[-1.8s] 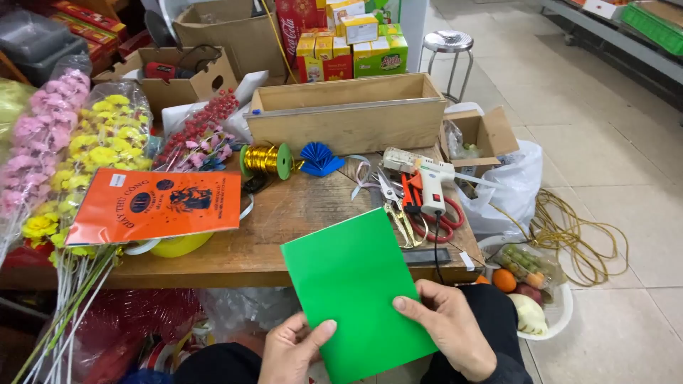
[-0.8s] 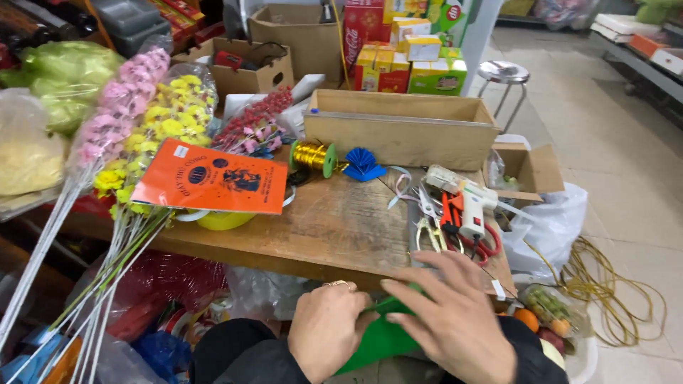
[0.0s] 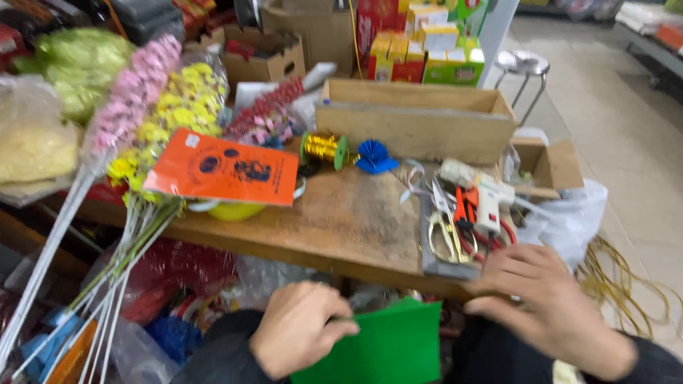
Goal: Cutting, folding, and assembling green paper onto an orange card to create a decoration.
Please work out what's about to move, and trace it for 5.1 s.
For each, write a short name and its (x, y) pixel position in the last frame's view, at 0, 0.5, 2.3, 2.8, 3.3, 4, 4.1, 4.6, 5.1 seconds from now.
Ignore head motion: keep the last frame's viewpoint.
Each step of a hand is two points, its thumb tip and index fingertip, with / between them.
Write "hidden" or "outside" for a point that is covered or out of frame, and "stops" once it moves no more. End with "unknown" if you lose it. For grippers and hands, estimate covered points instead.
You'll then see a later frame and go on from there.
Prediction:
green paper sheet: (386, 343) (405, 366) hidden hidden (321, 306) (300, 296) stops
orange utility knife: (464, 206) (464, 206) (459, 204) (434, 249) (445, 299) (416, 374) (415, 374) (424, 372) (431, 370)
left hand: (358, 327)/(345, 328) (379, 349)/(366, 347) unknown
right hand: (469, 310)/(468, 291) (414, 355)/(426, 347) (453, 229)/(472, 221) (443, 279)/(451, 268) (432, 314)/(428, 304) outside/(414, 359) outside/(415, 359) outside/(418, 350) outside/(424, 349)

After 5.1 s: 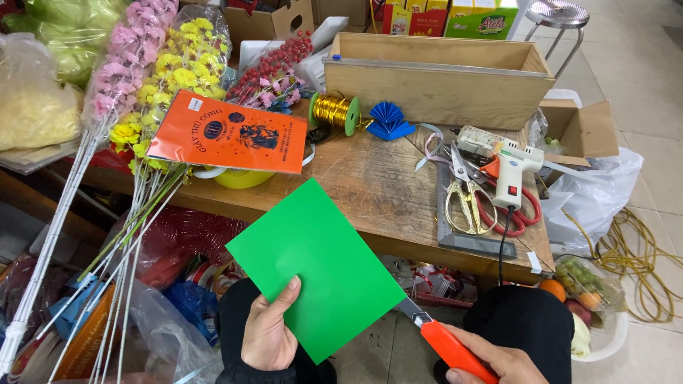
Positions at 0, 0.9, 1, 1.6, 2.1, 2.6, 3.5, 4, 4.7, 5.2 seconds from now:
green paper sheet: (316, 270) (318, 273) (314, 272) (320, 275) (309, 276) (319, 280) (324, 288) (324, 293) (328, 292) (351, 301)
orange utility knife: (448, 346) (448, 353) (450, 354) (447, 357) (445, 360) (443, 358) (442, 352) (459, 339) (455, 365) (453, 347)
left hand: (292, 283)/(293, 259) (295, 286)/(296, 263) (292, 285)/(293, 263) (296, 289)/(297, 267) (291, 289)/(290, 271) (297, 294)/(299, 272) (304, 302)/(306, 275) (301, 303)/(304, 279) (302, 300)/(304, 273) (326, 309)/(327, 287)
right hand: (449, 372)/(440, 322) (451, 382)/(439, 331) outside/(442, 332) outside/(439, 334) (461, 382)/(443, 339) outside/(438, 336) (446, 379)/(435, 328) (464, 375)/(454, 323) outside/(449, 347) (453, 375)/(440, 323)

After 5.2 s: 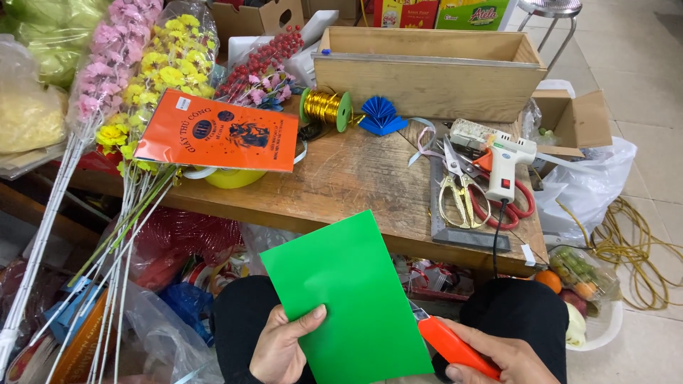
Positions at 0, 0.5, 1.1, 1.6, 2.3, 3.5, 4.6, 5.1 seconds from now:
green paper sheet: (346, 299) (346, 302) (348, 308) (351, 310) (350, 311) (346, 312) (345, 316) (343, 280)
orange utility knife: (448, 342) (447, 340) (447, 338) (446, 333) (448, 334) (444, 330) (455, 313) (490, 214)
left hand: (321, 308)/(321, 286) (321, 309)/(322, 285) (326, 313)/(329, 289) (329, 317)/(333, 292) (329, 321)/(334, 297) (328, 322)/(335, 300) (324, 328)/(334, 305) (323, 290)/(330, 276)
right hand: (448, 371)/(436, 318) (450, 368)/(439, 315) (450, 365)/(439, 314) (449, 363)/(439, 311) (449, 363)/(440, 313) (445, 357)/(436, 307) (460, 339)/(452, 291) (483, 234)/(492, 215)

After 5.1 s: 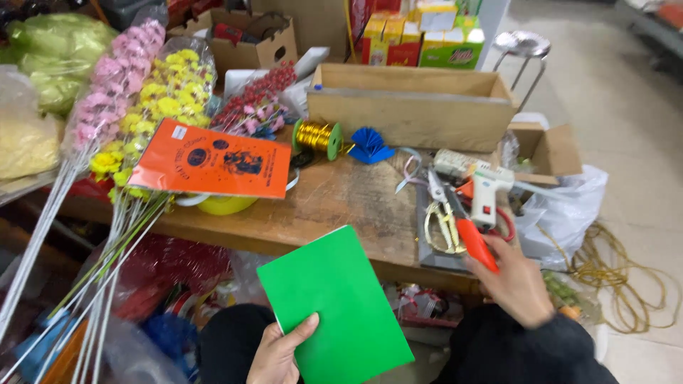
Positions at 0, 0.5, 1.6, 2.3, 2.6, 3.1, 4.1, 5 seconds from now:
green paper sheet: (335, 307) (326, 242) (301, 280) (319, 206) (357, 188) (409, 152) stops
green paper sheet with white back: hidden hidden hidden hidden (307, 215) (339, 214) (410, 158) (433, 162)
orange utility knife: (474, 241) (447, 204) (452, 228) stops
orange craft paper pack: (212, 161) (212, 161) (212, 161) (212, 161) (212, 161) (212, 161) (236, 191) (349, 248)
left hand: (314, 317)/(321, 304) (307, 241)/(310, 230) (276, 283)/(280, 254) (294, 206)/(302, 197) (296, 207)/(309, 203) (319, 213)/(323, 210) (267, 216)/(264, 214) (375, 278)/(377, 295)
right hand: (467, 260)/(476, 242) (451, 203)/(465, 186) (512, 348)/(485, 311) (340, 187)/(340, 178) (387, 174)/(385, 177) (362, 197)/(367, 186) (441, 151)/(444, 151) (465, 154)/(465, 152)

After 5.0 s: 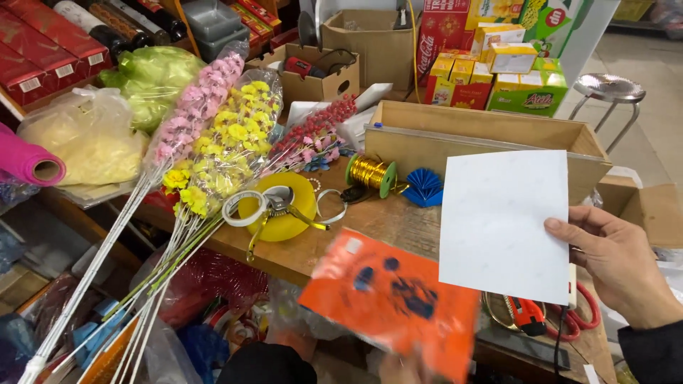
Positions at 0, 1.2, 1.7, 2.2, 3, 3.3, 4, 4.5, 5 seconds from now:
green paper sheet with white back: (505, 224) (448, 258) (412, 225) (370, 248) (380, 287) (375, 211) (372, 234) stops
orange craft paper pack: (391, 299) (325, 237) stops
left hand: (418, 341)/(418, 362) (350, 233)/(338, 209) (382, 228)/(380, 218) (363, 293)/(356, 271) (368, 234)/(367, 232) (362, 232)/(371, 230) (371, 271)/(368, 274) (368, 270)/(366, 269) (370, 268)/(359, 270)
right hand: (549, 223)/(549, 218) (492, 256)/(491, 249) (449, 231)/(448, 220) (404, 281)/(401, 272) (404, 233)/(402, 226) (417, 238)/(409, 233) (389, 274)/(387, 272) (392, 265)/(395, 271) (397, 267)/(403, 273)

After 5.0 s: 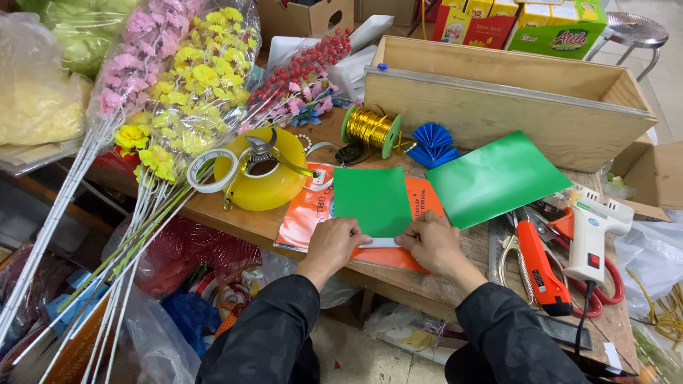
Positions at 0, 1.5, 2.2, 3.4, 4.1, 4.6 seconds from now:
left hand: (370, 240)/(358, 242) (393, 283)/(366, 241) (391, 283)/(361, 245) (396, 288)/(376, 242) (403, 285)/(376, 241) (404, 282)/(377, 242)
right hand: (400, 238)/(406, 244) (381, 269)/(389, 240) (381, 270)/(386, 242) (383, 265)/(385, 241) (425, 254)/(423, 236) (394, 262)/(392, 241)

